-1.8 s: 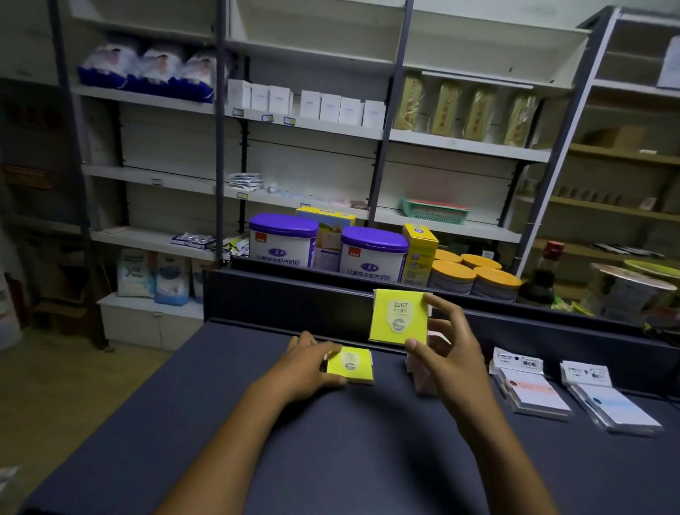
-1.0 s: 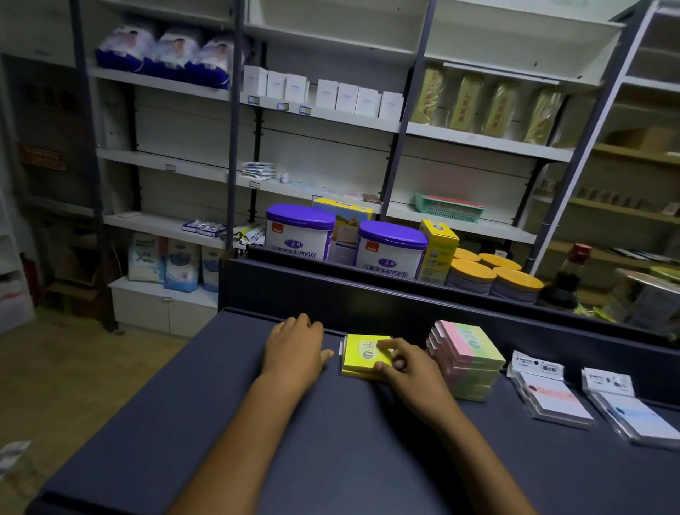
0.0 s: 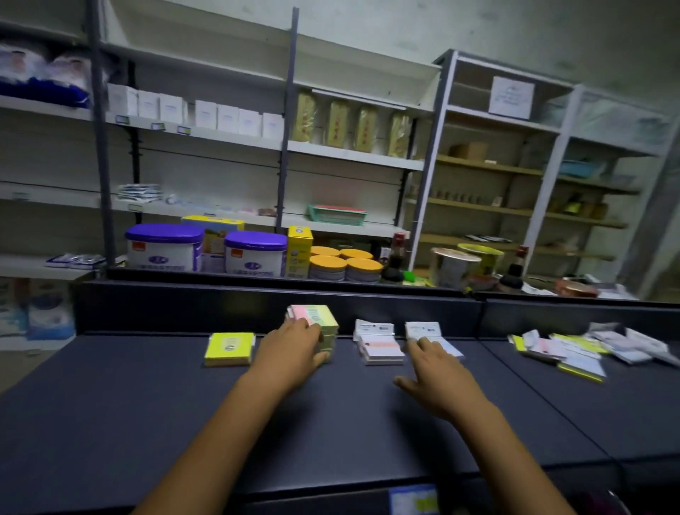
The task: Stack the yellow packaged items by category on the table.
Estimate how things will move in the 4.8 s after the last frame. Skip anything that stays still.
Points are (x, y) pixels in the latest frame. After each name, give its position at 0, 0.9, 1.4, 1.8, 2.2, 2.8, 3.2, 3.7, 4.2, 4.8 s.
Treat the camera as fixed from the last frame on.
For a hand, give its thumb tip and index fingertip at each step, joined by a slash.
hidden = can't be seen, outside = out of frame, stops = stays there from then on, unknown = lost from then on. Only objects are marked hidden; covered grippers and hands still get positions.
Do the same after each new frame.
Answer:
white pack with pink stripe: (546, 347) (546, 347) (546, 347) (546, 347) (546, 347) (545, 347) (543, 331) (559, 322) (567, 320) (549, 313)
white pack with blue stripe: (581, 362) (581, 362) (581, 362) (581, 362) (581, 362) (581, 362) (581, 362) (581, 360) (586, 359) (574, 321)
left hand: (329, 348)/(318, 332) (583, 415)/(561, 393) (579, 368)/(563, 355) (575, 354)/(555, 346) (567, 344)/(535, 334) (570, 358)/(538, 333) (557, 345)/(540, 318) (565, 336)/(551, 304) (570, 333)/(556, 300) (550, 327)/(534, 294)
right hand: (392, 372)/(402, 346) (659, 446)/(662, 415) (638, 396)/(645, 375) (626, 373)/(627, 355) (609, 353)/(604, 338) (598, 351)/(592, 337) (600, 355)/(594, 340) (599, 363)/(592, 348) (600, 377)/(597, 353) (576, 349)/(584, 313)

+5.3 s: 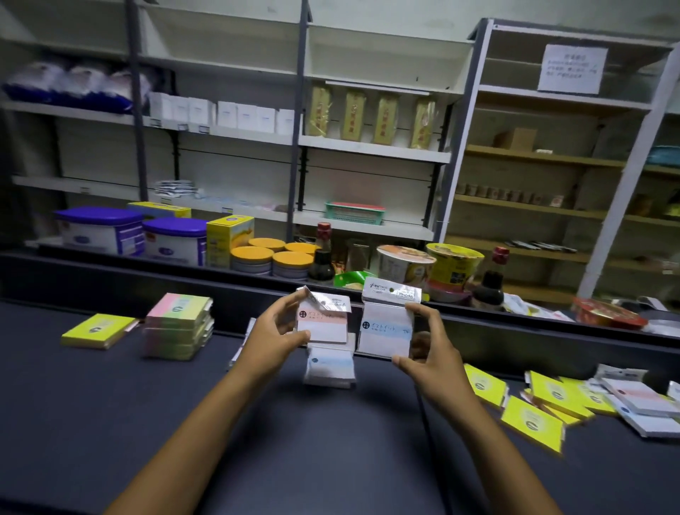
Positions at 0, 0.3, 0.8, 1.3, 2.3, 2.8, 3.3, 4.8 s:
white pack with pink stripe: (323, 319) (276, 323) (264, 343) stops
white pack with blue stripe: (387, 322) (346, 314) (334, 307) (341, 317) (327, 351) (335, 356) stops
left hand: (307, 335)/(309, 290) (256, 338)/(265, 297) (247, 351)/(253, 316) (251, 336)/(258, 316) (269, 333)/(276, 323) (348, 349)/(350, 333) (495, 408)/(486, 385) (542, 391)/(524, 367)
right hand: (391, 358)/(405, 306) (348, 350)/(362, 299) (335, 340)/(348, 293) (345, 346)/(355, 299) (340, 363)/(333, 358) (425, 389)/(431, 364) (599, 468)/(598, 430) (606, 393)/(602, 376)

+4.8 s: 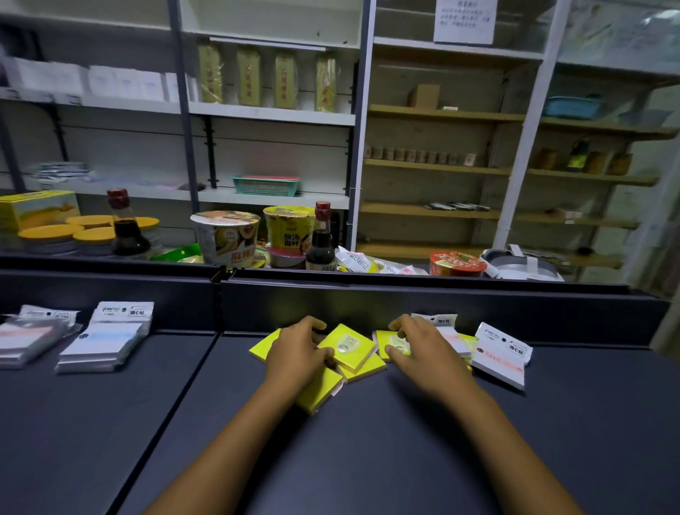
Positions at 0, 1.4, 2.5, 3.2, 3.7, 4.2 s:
yellow sticky note pack: (346, 346) (309, 281) (219, 318) outside outside outside
yellow sticky note pack: (364, 367) (351, 365) (306, 320) outside outside outside
left hand: (332, 348)/(324, 326) (293, 298)/(288, 282) (200, 342)/(192, 315) outside outside outside
right hand: (387, 343)/(390, 326) (358, 379)/(356, 332) (315, 353)/(320, 296) outside outside outside

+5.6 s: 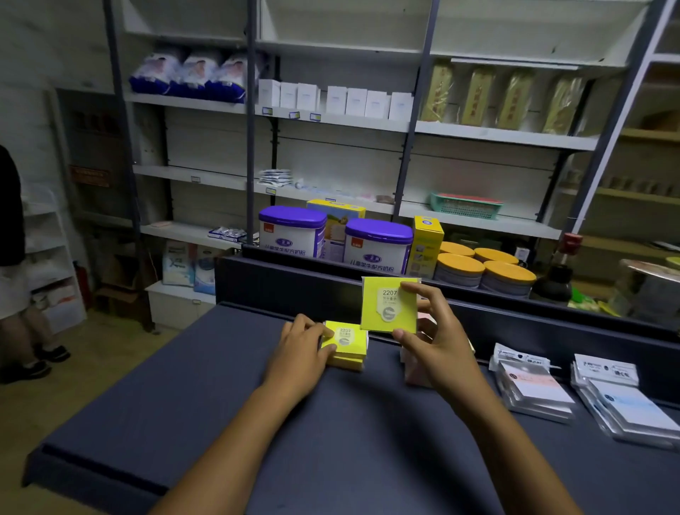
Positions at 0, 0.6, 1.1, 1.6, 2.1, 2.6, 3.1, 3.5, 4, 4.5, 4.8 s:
yellow sticky note pack: (346, 339) (322, 337) hidden hidden hidden hidden hidden hidden hidden hidden hidden
yellow sticky note pack: (389, 305) (344, 323) (341, 332) (355, 336) stops
left hand: (333, 341)/(330, 331) (300, 323)/(295, 315) (295, 322)/(293, 315) (367, 322)/(358, 309) (615, 425)/(589, 399) outside outside outside outside outside outside
right hand: (394, 332)/(400, 289) (349, 338)/(352, 312) (347, 341)/(345, 327) (436, 340)/(437, 314) outside outside outside outside outside outside outside

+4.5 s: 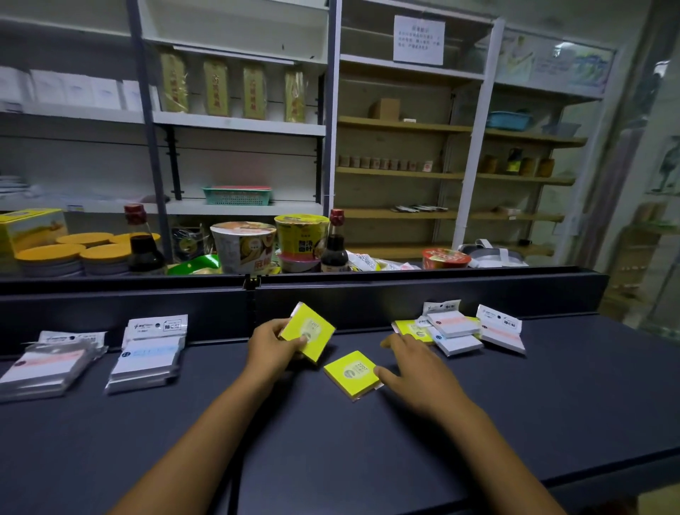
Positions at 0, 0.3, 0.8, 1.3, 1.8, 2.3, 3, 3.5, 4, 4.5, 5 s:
yellow sticky note pack: (307, 331) (309, 304) (312, 302) (288, 307) (152, 347) outside outside outside outside outside outside
yellow sticky note pack: (354, 373) (354, 373) (353, 368) (338, 359) (246, 383) (108, 427) outside outside outside outside outside
left hand: (306, 339)/(297, 324) (302, 315)/(298, 303) (299, 315)/(296, 300) (271, 324)/(264, 305) (116, 371)/(87, 356) outside outside outside outside outside outside
right hand: (375, 362)/(381, 342) (364, 369)/(375, 357) (344, 389)/(377, 361) (349, 386)/(358, 335) (272, 411)/(293, 363) (151, 451)/(139, 435) outside outside outside outside outside

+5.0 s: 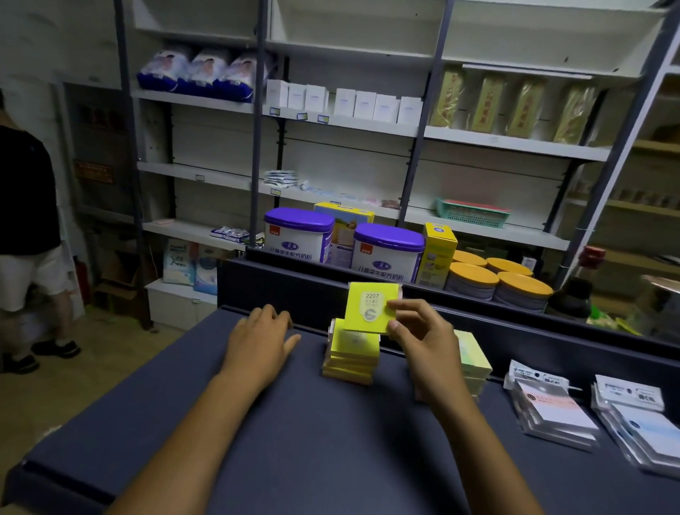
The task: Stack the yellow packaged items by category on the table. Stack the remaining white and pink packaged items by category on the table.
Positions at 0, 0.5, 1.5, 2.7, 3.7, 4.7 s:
yellow sticky note pack: (372, 307) (355, 331) (366, 342) hidden hidden hidden
left hand: (301, 327)/(291, 318) (305, 336)/(295, 329) (483, 354)/(468, 335) outside outside outside
right hand: (391, 321)/(388, 306) (377, 337)/(370, 334) (559, 395)/(563, 376) outside outside outside

